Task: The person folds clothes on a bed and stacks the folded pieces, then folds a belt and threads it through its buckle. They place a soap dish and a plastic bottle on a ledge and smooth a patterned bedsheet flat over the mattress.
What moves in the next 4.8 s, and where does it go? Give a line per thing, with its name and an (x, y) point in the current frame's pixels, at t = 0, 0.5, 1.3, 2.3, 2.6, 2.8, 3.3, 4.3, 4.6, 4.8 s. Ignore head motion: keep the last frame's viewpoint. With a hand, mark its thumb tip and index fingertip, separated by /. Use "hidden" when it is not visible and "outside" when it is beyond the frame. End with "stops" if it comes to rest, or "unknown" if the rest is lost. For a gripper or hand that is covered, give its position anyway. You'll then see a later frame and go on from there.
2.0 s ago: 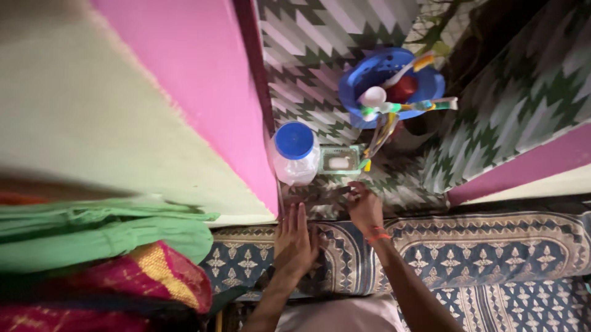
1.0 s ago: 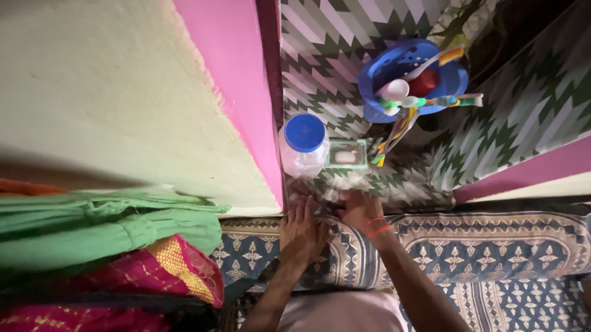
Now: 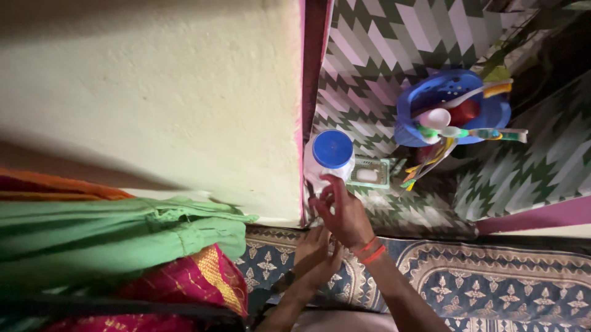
green soap dish with soap: (369, 172) (369, 172) (369, 172) (369, 172) (369, 172) (369, 172) (369, 172) (369, 172) (374, 180) (373, 188)
small dark stick-like tool: (311, 192) (310, 203) (306, 212) (309, 211) (310, 207) (309, 211) (309, 211) hidden hidden hidden
left hand: (339, 244)/(332, 228) (339, 248)/(334, 233) (344, 257)/(344, 251) (342, 256)/(344, 246) (343, 256)/(345, 247) (343, 253)/(344, 240) (342, 253)/(339, 243) stops
right hand: (315, 204)/(324, 180) (320, 219)/(323, 206) (305, 225)/(309, 226) (314, 219)/(309, 225) (309, 209)/(319, 210) (315, 217)/(326, 216) (317, 214)/(312, 201) (375, 191)/(391, 173) (389, 189)/(395, 184) (385, 201)/(395, 195)

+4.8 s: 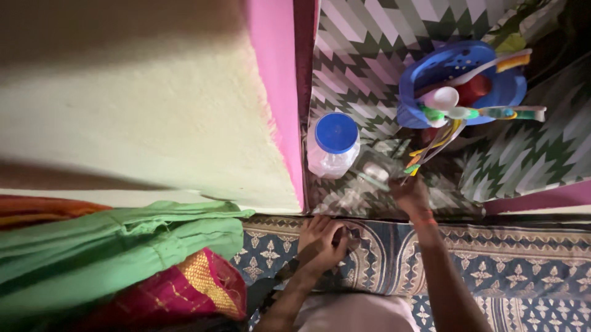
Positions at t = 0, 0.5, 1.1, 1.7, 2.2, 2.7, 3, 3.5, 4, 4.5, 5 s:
green soap dish with soap: (377, 170) (355, 201) (338, 194) (337, 195) (331, 193) (331, 194) stops
left hand: (345, 235)/(342, 227) (349, 230)/(330, 204) (346, 227)/(325, 197) (345, 225)/(328, 192) (347, 223)/(326, 194) (352, 227)/(329, 196) (358, 241)/(346, 212) (341, 251)/(328, 218) (331, 242)/(316, 222) (331, 237)/(318, 216) (331, 237)/(320, 218)
right hand: (389, 182)/(400, 175) (377, 201)/(370, 184) (359, 188)/(361, 179) (356, 189)/(361, 181) (351, 187)/(357, 179) (351, 190)/(356, 180) (368, 215)/(378, 201) (417, 241)/(429, 217) (418, 241)/(422, 218) (387, 249)/(398, 219) (388, 247)/(398, 220)

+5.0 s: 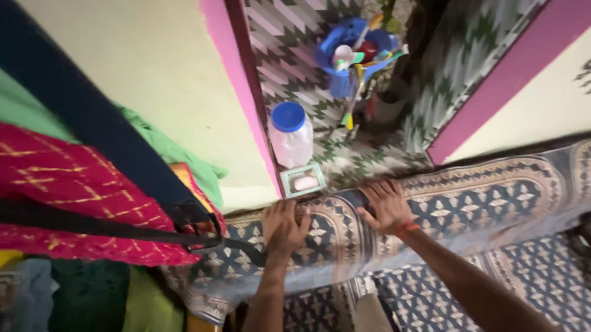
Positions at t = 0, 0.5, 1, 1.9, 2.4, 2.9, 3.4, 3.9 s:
blue patterned sofa backrest cover: (443, 212) (443, 212) (443, 212) (443, 212) (443, 212) (443, 212) (443, 212) (459, 217)
left hand: (308, 211)/(295, 198) (309, 215)/(297, 207) (320, 216)/(301, 202) (369, 195)/(341, 188) (536, 199)/(528, 185) outside/(584, 146) (583, 150)/(572, 149) (585, 140)/(575, 132)
right hand: (359, 211)/(361, 186) (358, 209)/(363, 189) (357, 210)/(359, 188) (481, 182)/(482, 161) outside outside outside outside

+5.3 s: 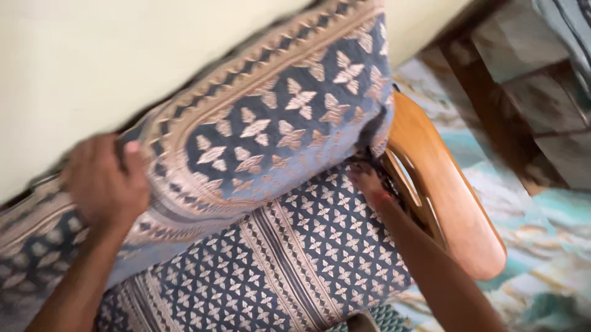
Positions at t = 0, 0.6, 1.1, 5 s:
blue patterned sofa backrest cover: (120, 226) (116, 225) (113, 237) (179, 219)
left hand: (132, 141)/(119, 148) (121, 157)/(114, 159) (121, 160)/(113, 161) unknown
right hand: (352, 164)/(348, 150) (363, 135)/(342, 134) (344, 152)/(318, 164) (109, 284)/(110, 270)

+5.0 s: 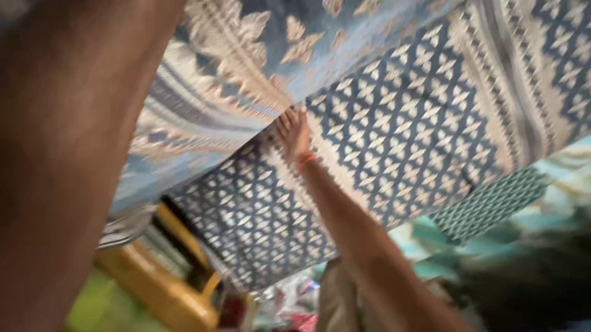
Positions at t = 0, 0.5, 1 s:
blue patterned sofa backrest cover: (314, 41) (331, 37) (342, 38)
right hand: (308, 80)/(274, 83) (274, 93)/(248, 105) (255, 112)/(215, 101)

